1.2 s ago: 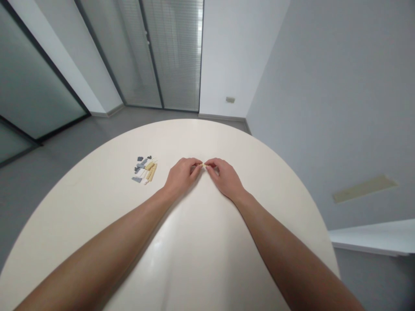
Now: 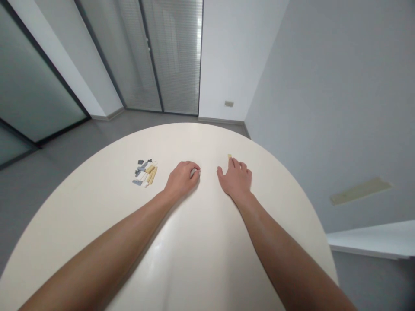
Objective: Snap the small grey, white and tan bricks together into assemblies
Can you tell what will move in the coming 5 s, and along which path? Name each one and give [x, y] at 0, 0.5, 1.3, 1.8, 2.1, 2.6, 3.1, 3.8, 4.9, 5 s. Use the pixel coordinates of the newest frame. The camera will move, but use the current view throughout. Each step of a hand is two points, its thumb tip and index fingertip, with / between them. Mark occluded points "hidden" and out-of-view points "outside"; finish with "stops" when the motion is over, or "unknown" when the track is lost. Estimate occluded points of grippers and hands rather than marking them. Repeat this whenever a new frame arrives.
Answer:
flat tan brick: [150, 168] [150, 168] hidden hidden hidden hidden [203, 168] stops
left hand: [197, 171]/[200, 170] [197, 171]/[198, 170] [171, 168]/[166, 165] [154, 165]/[158, 164] [168, 161]/[174, 156] [195, 172]/[202, 167] [199, 172]/[205, 167] [200, 170]/[198, 170] stops
right hand: [221, 167]/[230, 158] [212, 171]/[209, 166] [212, 171]/[209, 166] [212, 171]/[209, 166] [212, 171]/[209, 167] [206, 175]/[203, 170] [204, 173]/[203, 171] stops

